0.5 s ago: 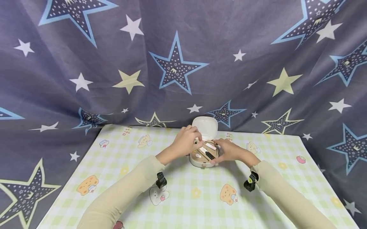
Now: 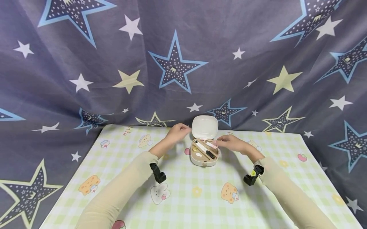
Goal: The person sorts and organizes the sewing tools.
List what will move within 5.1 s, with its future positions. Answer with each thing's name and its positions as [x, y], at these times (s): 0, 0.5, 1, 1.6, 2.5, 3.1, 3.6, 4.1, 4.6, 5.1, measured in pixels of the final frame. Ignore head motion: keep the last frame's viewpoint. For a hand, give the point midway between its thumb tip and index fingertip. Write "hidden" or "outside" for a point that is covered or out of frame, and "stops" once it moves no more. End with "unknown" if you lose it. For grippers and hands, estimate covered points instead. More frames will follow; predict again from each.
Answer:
right hand: [210, 142] [214, 133] [213, 132] [212, 132] stops

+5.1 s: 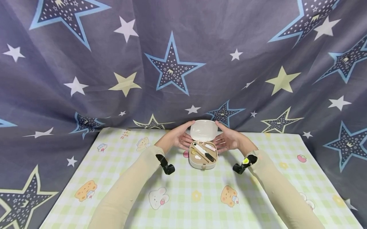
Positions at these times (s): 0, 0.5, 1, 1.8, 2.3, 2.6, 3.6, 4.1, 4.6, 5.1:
white sewing kit box with hinged lid: [204, 145] [204, 145] [204, 146] [203, 149] [203, 151] stops
left hand: [188, 131] [188, 131] [188, 132] [188, 136] [190, 140] [188, 141] [189, 141] [190, 143] [190, 145] [190, 147]
right hand: [209, 132] [209, 132] [209, 133] [210, 136] [210, 140] [211, 141] [209, 143] [209, 144] [208, 147] [208, 149]

